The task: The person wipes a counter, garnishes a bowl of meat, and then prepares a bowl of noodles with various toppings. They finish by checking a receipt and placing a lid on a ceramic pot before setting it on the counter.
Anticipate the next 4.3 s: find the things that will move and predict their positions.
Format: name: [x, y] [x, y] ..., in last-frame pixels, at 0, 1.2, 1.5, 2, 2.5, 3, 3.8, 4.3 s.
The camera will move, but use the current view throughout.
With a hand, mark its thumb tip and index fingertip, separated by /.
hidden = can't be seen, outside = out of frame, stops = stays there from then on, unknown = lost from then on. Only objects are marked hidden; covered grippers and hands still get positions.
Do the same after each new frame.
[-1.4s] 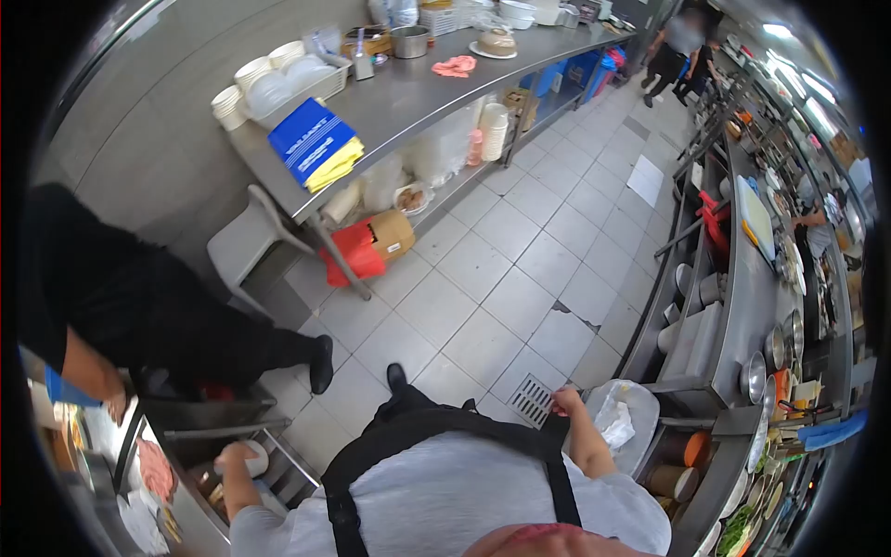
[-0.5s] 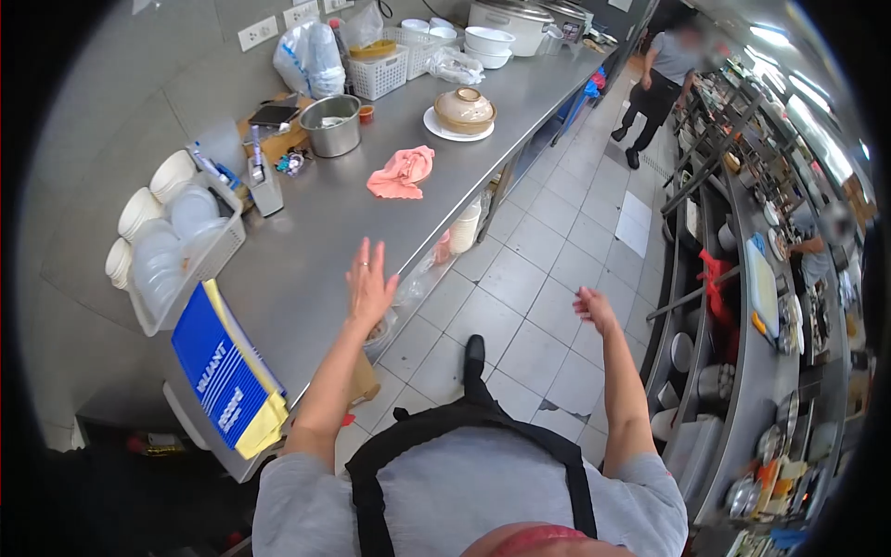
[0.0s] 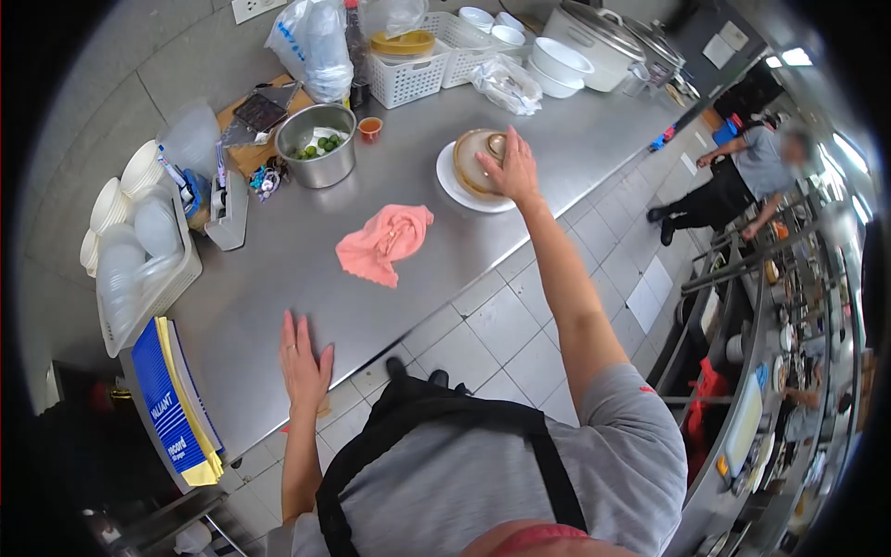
tan lidded ceramic pot: [482, 162] [493, 157] [494, 155] [495, 165] [476, 187] [328, 342] [204, 365] [186, 360]
white plate: [473, 180] [473, 180] [473, 180] [486, 179] [465, 201] [327, 351] [217, 374] [201, 367]
left hand: [327, 349]/[303, 319] [443, 229]/[432, 209] [465, 192]/[457, 198] [466, 176]/[454, 189] [453, 211]/[447, 213] [305, 405]/[305, 396] [192, 417]/[206, 398] [174, 402]/[191, 384]
right hand: [482, 158]/[511, 133] [493, 151]/[493, 127] [499, 155]/[495, 129] [509, 139]/[498, 130] [487, 142]/[472, 148] [328, 260]/[318, 266] [206, 296]/[202, 281] [199, 289]/[201, 271]

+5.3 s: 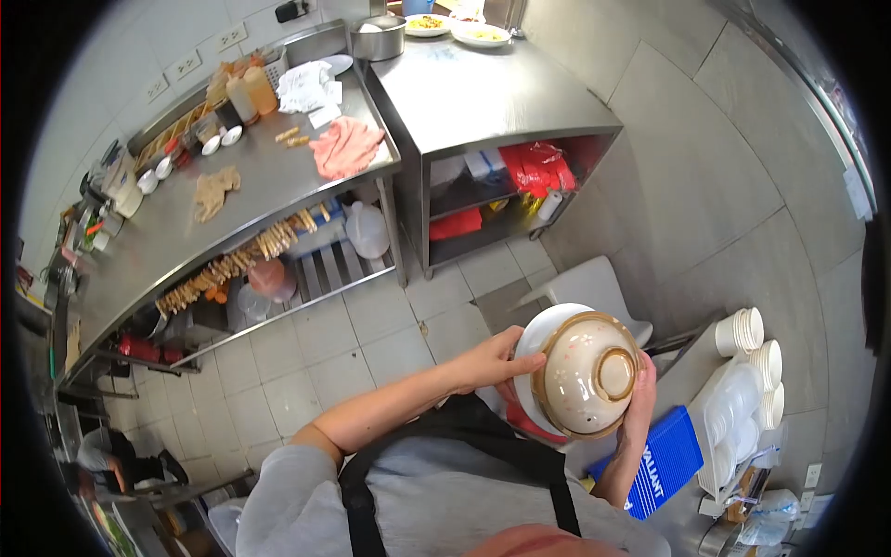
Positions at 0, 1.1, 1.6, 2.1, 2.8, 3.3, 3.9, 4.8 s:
tan lidded ceramic pot: [589, 375] [450, 84] [450, 50] [443, 40] stops
white plate: [565, 368] [443, 93] [448, 60] [443, 50] stops
white paper receipt: hidden outside outside outside outside outside [484, 70] [463, 71]
left hand: [546, 356]/[534, 348] [415, 95]/[424, 102] [439, 69]/[433, 69] [433, 53]/[427, 56] [436, 64]/[439, 69] [437, 81]/[438, 80] [456, 84]/[449, 74] [479, 103]/[471, 92]
right hand: [643, 369]/[638, 351] [491, 70]/[488, 77] [488, 49]/[488, 55] [483, 53]/[488, 52] [560, 32]/[559, 34] outside [494, 62]/[487, 59] [477, 92]/[465, 85]

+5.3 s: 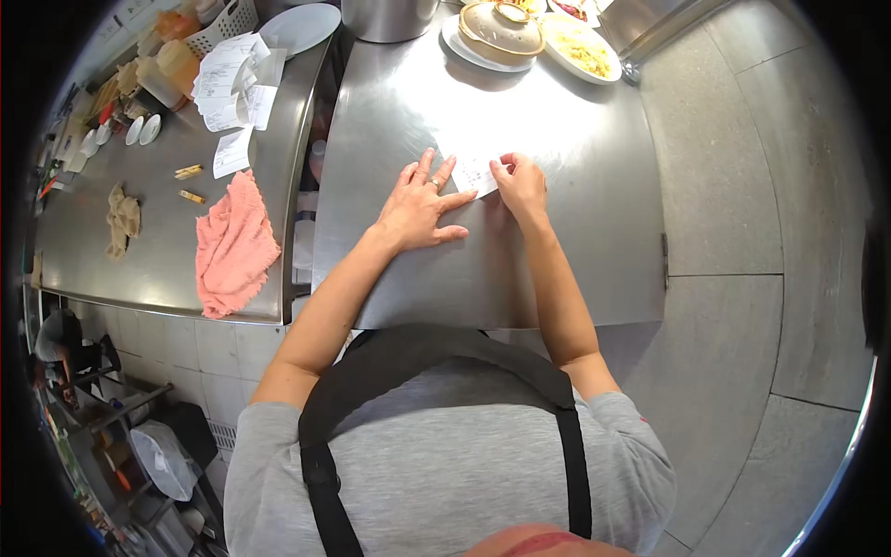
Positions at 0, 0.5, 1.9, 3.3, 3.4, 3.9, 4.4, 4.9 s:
tan lidded ceramic pot: [501, 31] [501, 31] [501, 31] [487, 67] [484, 73] [480, 82] [477, 85] [501, 48]
white plate: [489, 47] [489, 47] [489, 47] [475, 88] [472, 95] [471, 105] [467, 108] [490, 69]
white paper receipt: [475, 173] [827, 147] hidden hidden hidden hidden hidden hidden
pink cloth: [234, 245] [234, 245] [484, 149] [539, 95] [543, 78] [528, 38] [541, 87] [634, 257]
left hand: [462, 233]/[472, 193] [464, 236]/[471, 188] [475, 136]/[472, 99] [446, 88]/[437, 66] [438, 94]/[431, 68] [432, 98]/[431, 74] [421, 101]/[414, 72] [456, 82]/[436, 55]
right hand: [496, 167]/[503, 164] [820, 169]/[822, 166] [526, 118]/[478, 106] [543, 71]/[549, 72] [544, 64]/[549, 64] [516, 35]/[518, 34] [518, 60]/[525, 66] [639, 228]/[633, 238]

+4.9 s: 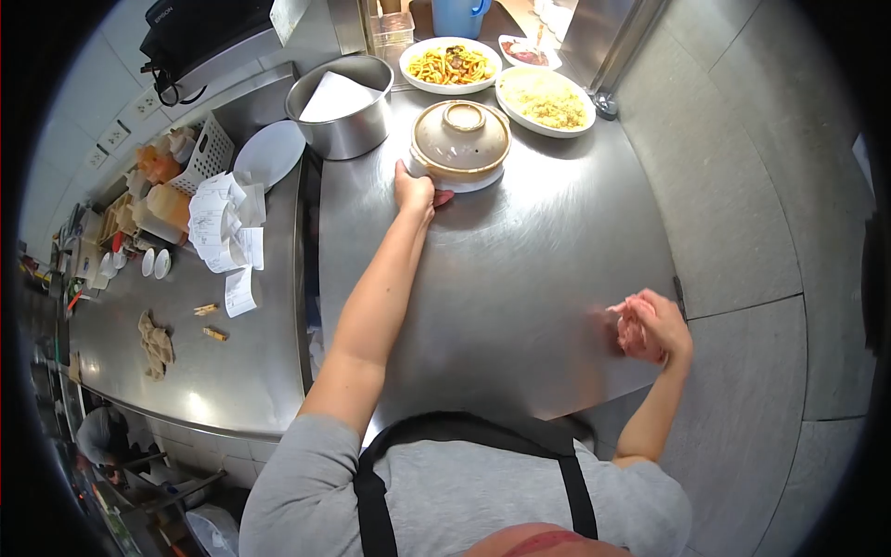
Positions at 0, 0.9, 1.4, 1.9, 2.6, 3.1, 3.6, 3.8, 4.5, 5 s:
white plate: [457, 162] [454, 137] stops
pink cloth: [635, 330] [397, 288] [365, 268] [352, 214] stops
brown rag: [154, 343] [154, 343] [154, 343] [154, 343] [156, 311] [197, 349] stops
dark sauce squeeze bottle: hidden hidden [143, 231] [143, 231] [143, 231] [143, 231] [145, 227] [154, 218] [167, 208] [167, 208]
left hand: [425, 187]/[401, 160] [276, 364]/[277, 323] [230, 413]/[211, 388] [245, 354]/[232, 323] [164, 307]/[159, 290] [148, 273]/[128, 254] [134, 238]/[125, 223] [138, 231]/[131, 215] [165, 239]/[166, 228] [174, 281]/[178, 272]
right hand: [635, 300]/[633, 308] [435, 287]/[423, 259] [346, 295]/[331, 259] [325, 231]/[322, 189] [418, 450]/[446, 427] [243, 414]/[240, 394] [229, 396]/[243, 383] [232, 397]/[245, 384] [236, 399]/[246, 387] [229, 378]/[223, 355]

